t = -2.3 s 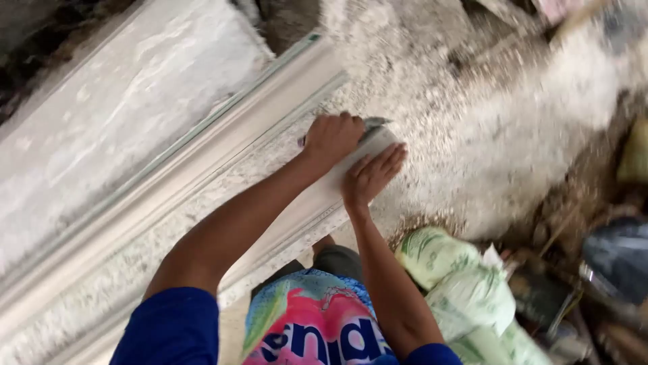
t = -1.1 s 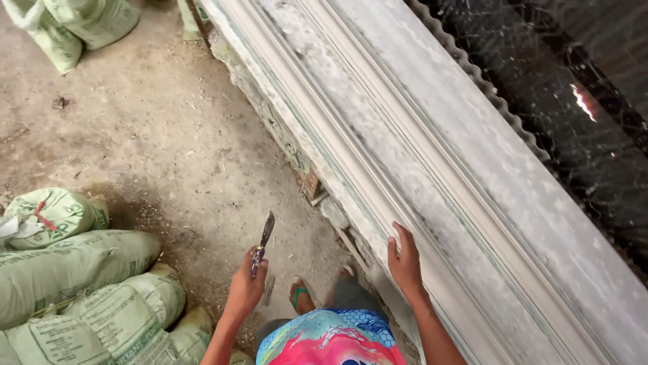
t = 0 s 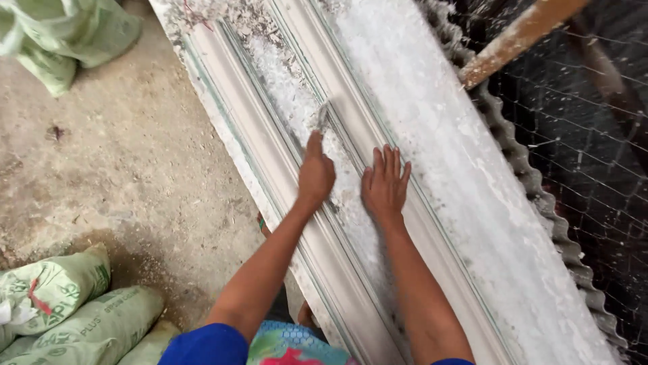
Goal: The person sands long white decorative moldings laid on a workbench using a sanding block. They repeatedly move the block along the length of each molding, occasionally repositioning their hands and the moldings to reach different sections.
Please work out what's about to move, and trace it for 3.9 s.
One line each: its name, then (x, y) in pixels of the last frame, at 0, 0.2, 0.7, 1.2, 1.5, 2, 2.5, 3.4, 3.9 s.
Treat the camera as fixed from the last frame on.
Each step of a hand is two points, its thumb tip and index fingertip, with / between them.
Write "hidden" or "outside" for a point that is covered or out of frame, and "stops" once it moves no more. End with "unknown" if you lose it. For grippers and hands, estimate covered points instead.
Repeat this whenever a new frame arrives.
metal putty knife with purple handle: (319, 127) (322, 113) (274, 29) (254, 15) (271, 88) (291, 59) (347, 169) (421, 288) outside
left hand: (324, 158)/(317, 133) (325, 152)/(324, 116) (279, 59)/(271, 35) (258, 32)/(252, 10) (260, 102)/(262, 101) (263, 54)/(277, 63) (327, 168)/(339, 175) (405, 285)/(412, 285) outside
right hand: (369, 168)/(376, 150) (366, 156)/(374, 138) (364, 155)/(373, 138) (368, 156)/(377, 140) (368, 154)/(377, 143) (315, 237)/(347, 263) (306, 229)/(347, 282) outside outside

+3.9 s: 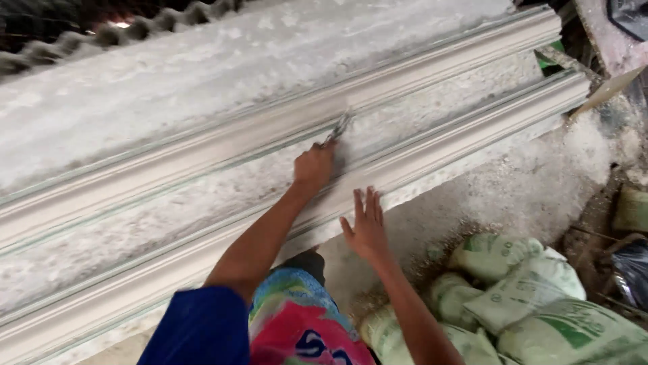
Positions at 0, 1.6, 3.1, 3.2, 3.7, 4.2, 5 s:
metal putty knife with purple handle: (332, 137) (551, 48) (375, 249) (345, 276) outside outside outside
left hand: (328, 153)/(335, 144) (551, 66)/(554, 60) (394, 253)/(371, 253) (363, 278)/(346, 279) outside outside outside
right hand: (341, 219)/(356, 190) (571, 54)/(577, 43) (493, 55)/(500, 42) (429, 90)/(430, 76) (165, 316)/(135, 307) outside outside

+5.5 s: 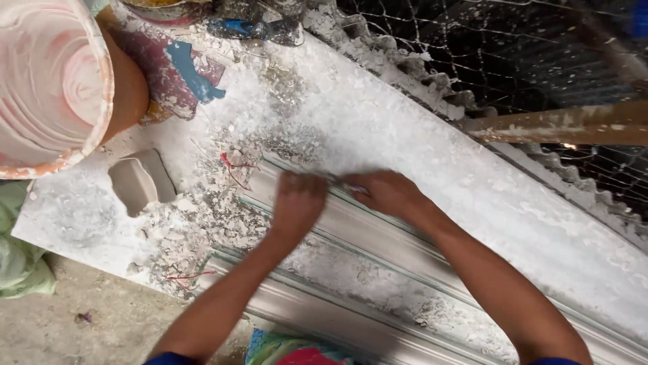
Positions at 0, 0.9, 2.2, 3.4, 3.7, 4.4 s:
metal putty knife with purple handle: (342, 184) (352, 191) (572, 304) outside outside outside
left hand: (316, 185)/(317, 186) (348, 200)/(349, 185) (571, 309)/(569, 298) outside outside outside
right hand: (351, 191)/(343, 182) (464, 310)/(489, 300) (481, 356)/(503, 340) outside outside outside

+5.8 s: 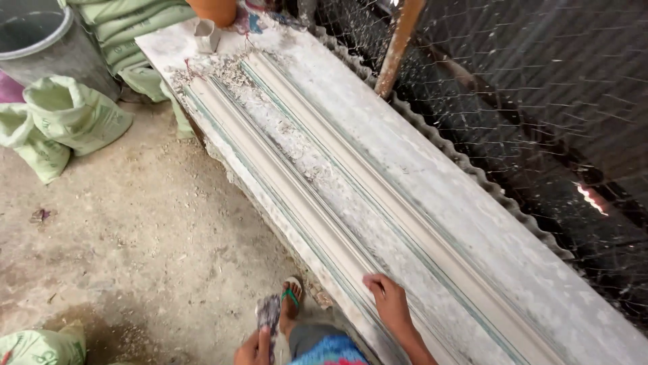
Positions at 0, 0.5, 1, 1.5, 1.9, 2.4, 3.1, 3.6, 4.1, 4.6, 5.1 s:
metal putty knife with purple handle: (267, 330) (258, 168) (287, 112) (305, 90) (267, 51) (269, 54) (297, 60) (352, 131) (329, 104) (329, 102) (453, 248)
left hand: (266, 326)/(265, 351) (254, 161)/(254, 177) (269, 95)/(272, 93) (297, 99)/(301, 100) (253, 57)/(261, 56) (266, 38)/(268, 52) (286, 54)/(298, 62) (338, 130)/(351, 133) (317, 101)/(324, 107) (325, 94)/(325, 108) (450, 252)/(457, 255)
right hand: (371, 285)/(365, 282) (287, 175)/(292, 170) (280, 116)/(290, 114) (306, 91)/(309, 92) (269, 54)/(273, 52) (259, 59)/(267, 70) (342, 190)/(360, 193) (339, 184)/(359, 184) (340, 183)/(361, 184) (340, 182)/(362, 184) (333, 216)/(358, 214)

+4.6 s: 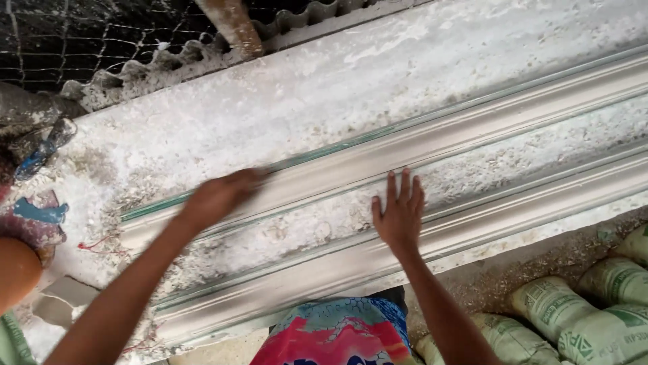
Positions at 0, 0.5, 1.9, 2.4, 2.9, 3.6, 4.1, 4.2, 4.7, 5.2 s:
metal putty knife with purple handle: (261, 175) (513, 91) (533, 77) (599, 74) outside outside outside outside outside outside
left hand: (254, 185)/(262, 179) (520, 101)/(518, 89) (527, 87)/(527, 73) (574, 87)/(605, 76) outside outside outside outside outside outside
right hand: (375, 196)/(391, 170) (403, 214)/(413, 183) (595, 142)/(608, 114) outside outside outside outside outside outside outside

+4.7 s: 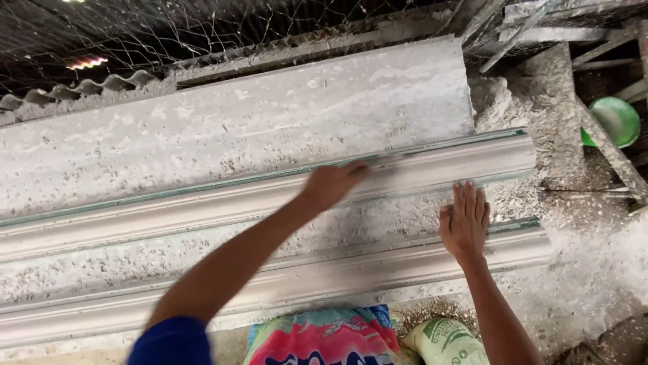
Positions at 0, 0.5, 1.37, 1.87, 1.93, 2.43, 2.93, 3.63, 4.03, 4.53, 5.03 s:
metal putty knife with purple handle: (364, 166) (364, 153) (476, 153) (431, 145) (429, 145) (431, 191) outside outside outside outside outside
left hand: (349, 179)/(368, 167) (358, 160)/(369, 150) (471, 154)/(485, 156) (423, 157)/(430, 145) (427, 155)/(430, 143) (431, 200)/(432, 172) outside outside outside outside outside
right hand: (442, 207)/(454, 185) (438, 202)/(452, 178) (441, 205)/(456, 179) (447, 204)/(458, 180) (447, 204)/(458, 180) (445, 206)/(449, 212) (266, 220)/(256, 207) outside outside outside outside

